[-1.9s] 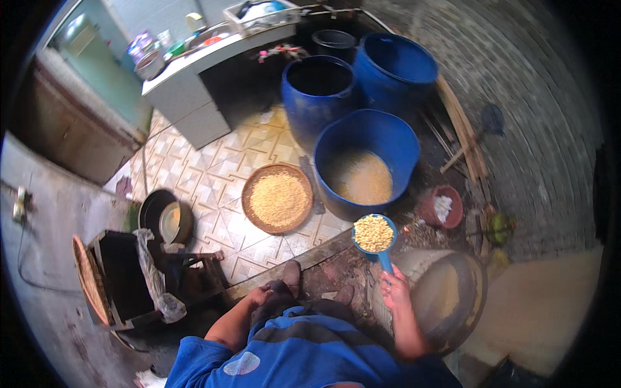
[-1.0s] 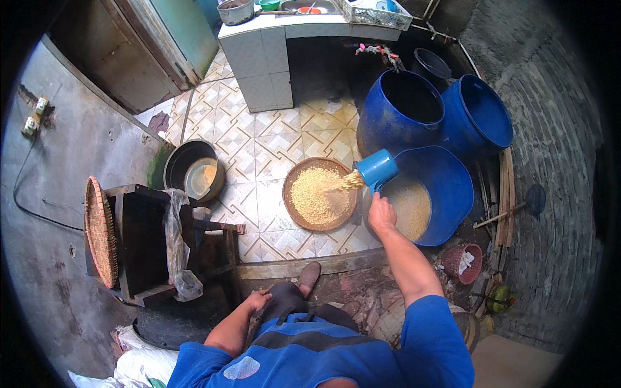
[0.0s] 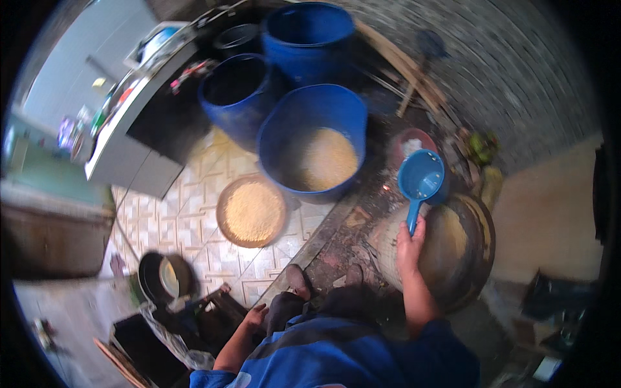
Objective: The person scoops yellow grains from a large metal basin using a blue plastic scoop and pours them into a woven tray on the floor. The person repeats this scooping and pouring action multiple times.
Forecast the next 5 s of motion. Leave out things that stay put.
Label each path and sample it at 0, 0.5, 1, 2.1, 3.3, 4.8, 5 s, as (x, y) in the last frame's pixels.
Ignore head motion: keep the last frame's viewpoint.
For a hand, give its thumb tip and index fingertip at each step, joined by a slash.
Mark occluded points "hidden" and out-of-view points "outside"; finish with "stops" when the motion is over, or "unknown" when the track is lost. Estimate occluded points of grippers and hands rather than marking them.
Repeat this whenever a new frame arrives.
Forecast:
blue plastic scoop: (422, 179) (427, 280) (432, 267) (415, 236) (371, 227) (222, 160) (257, 163)
left hand: (268, 312)/(266, 305) (290, 299)/(296, 292) (304, 316)/(306, 310) (294, 312)/(297, 307) (279, 310)/(273, 303) unknown
right hand: (402, 226)/(411, 216) (420, 274)/(418, 275) (419, 261)/(419, 261) (416, 257)/(416, 256) (392, 265)/(391, 257) (253, 202)/(245, 190) (272, 214)/(272, 196)

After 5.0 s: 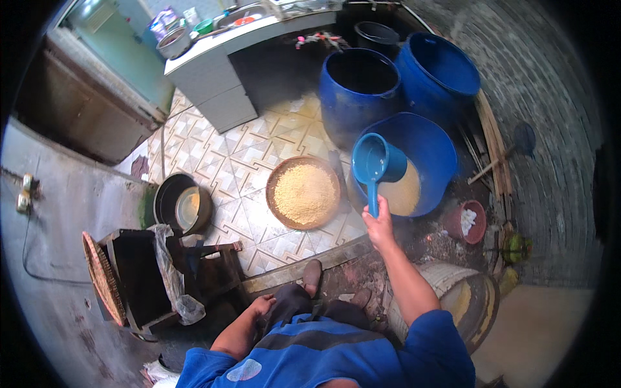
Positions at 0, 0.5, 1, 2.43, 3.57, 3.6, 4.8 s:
blue plastic scoop: (377, 163) (486, 290) (432, 336) (437, 294) (436, 274) (429, 270) (329, 137)
left hand: (276, 300)/(271, 294) (299, 295)/(298, 287) (317, 310)/(320, 303) (325, 317)/(326, 310) (305, 299)/(301, 292) (303, 299)/(298, 292) (270, 301)/(268, 296)
right hand: (366, 215)/(373, 198) (463, 301)/(467, 300) (414, 338)/(416, 338) (428, 314)/(429, 310) (438, 313)/(439, 305) (432, 306)/(432, 298) (342, 182)/(341, 171)

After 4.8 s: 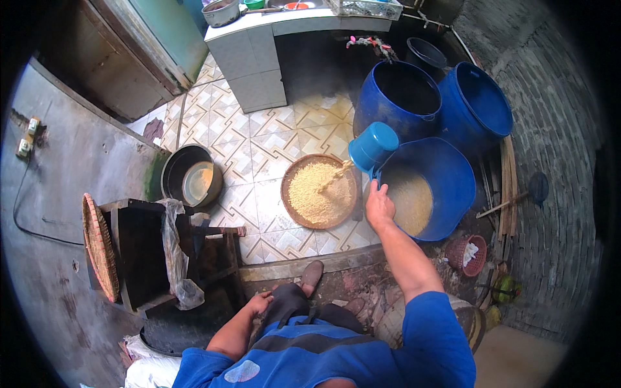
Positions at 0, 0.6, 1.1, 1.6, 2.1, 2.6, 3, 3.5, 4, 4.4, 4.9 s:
blue plastic scoop: (373, 148) (463, 238) (423, 345) (405, 352) (423, 326) (417, 313) (433, 321) (453, 344) (460, 320) (399, 248) (376, 189)
left hand: (273, 297)/(270, 292) (284, 296)/(281, 290) (306, 296)/(313, 288) (313, 315)/(314, 309) (314, 325)/(316, 319) (306, 319)/(309, 313) (318, 314)/(322, 309) (312, 297)/(314, 295) (312, 299)/(309, 290) (289, 297)/(285, 290) (271, 304)/(267, 298)
right hand: (376, 196)/(377, 184) (432, 281)/(444, 270) (415, 340)/(415, 339) (406, 337)/(404, 337) (415, 322)/(417, 322) (410, 316)/(410, 314) (420, 337)/(420, 337) (435, 363)/(436, 360) (443, 351)/(446, 346) (401, 277)/(401, 274) (372, 213)/(372, 210)

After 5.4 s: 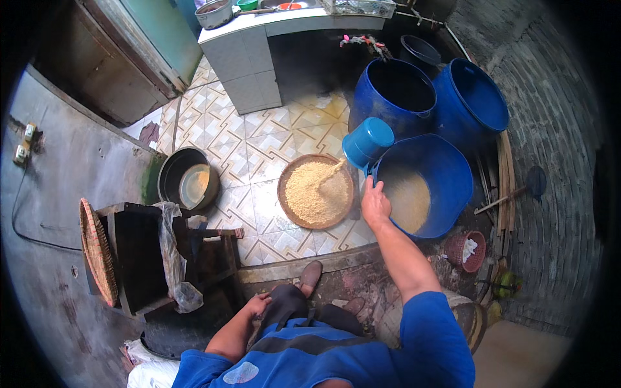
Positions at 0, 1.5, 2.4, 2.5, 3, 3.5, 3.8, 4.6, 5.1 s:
blue plastic scoop: (368, 144) (411, 355) (405, 313) (410, 312) (438, 320) (460, 337) (465, 325) (374, 204) (369, 157)
left hand: (270, 299)/(268, 293) (319, 317)/(319, 313) (334, 328)/(334, 319) (324, 326)/(324, 318) (322, 319)/(323, 315) (312, 302)/(318, 300) (317, 301)/(315, 291) (271, 302)/(267, 297) (270, 303)/(265, 298)
right hand: (371, 194)/(372, 182) (394, 354)/(395, 354) (398, 316)/(397, 314) (402, 316)/(401, 314) (427, 337)/(427, 336) (444, 360)/(445, 356) (448, 355)/(451, 348) (370, 223)/(373, 220) (371, 197)/(372, 187)

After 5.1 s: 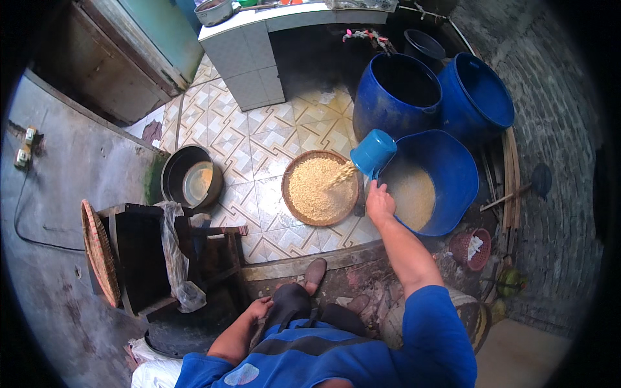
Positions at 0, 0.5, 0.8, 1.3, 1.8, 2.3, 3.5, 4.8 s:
blue plastic scoop: (374, 153) (418, 180) (487, 267) (413, 350) (419, 339) (429, 312) (456, 337) (375, 196)
left hand: (273, 302)/(269, 297) (282, 298)/(277, 292) (295, 297)/(294, 291) (318, 301)/(326, 296) (312, 312)/(312, 304) (312, 320)/(311, 313) (312, 302)/(317, 300) (274, 308)/(271, 303)
right hand: (376, 195)/(377, 184) (399, 233)/(409, 214) (456, 299)/(466, 292) (415, 340)/(411, 338) (419, 328)/(418, 329) (421, 309)/(419, 308) (441, 357)/(442, 355) (371, 215)/(373, 211)

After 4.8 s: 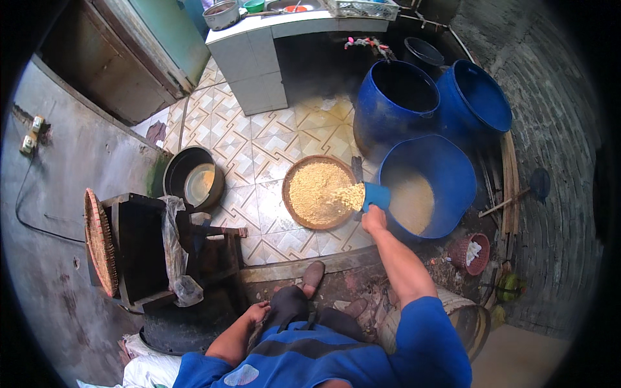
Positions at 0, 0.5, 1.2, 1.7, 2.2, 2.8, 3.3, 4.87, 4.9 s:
blue plastic scoop: (373, 197) (362, 147) (473, 237) (440, 345) (412, 356) hidden hidden (435, 286) (428, 280)
left hand: (271, 307)/(268, 302) (271, 300)/(268, 296) (286, 296)/(282, 290) (303, 302)/(312, 297) (317, 321)/(316, 313) (335, 330)/(337, 325) (328, 327)/(331, 320) (301, 301)/(298, 294) (298, 302)/(295, 295)
right hand: (369, 215)/(371, 211) (366, 188)/(367, 179) (442, 279)/(455, 269) (422, 348)/(426, 348) (395, 355)/(395, 355) (389, 326)/(386, 326) (406, 323)/(407, 319) (433, 325)/(434, 318) (427, 317)/(428, 310)

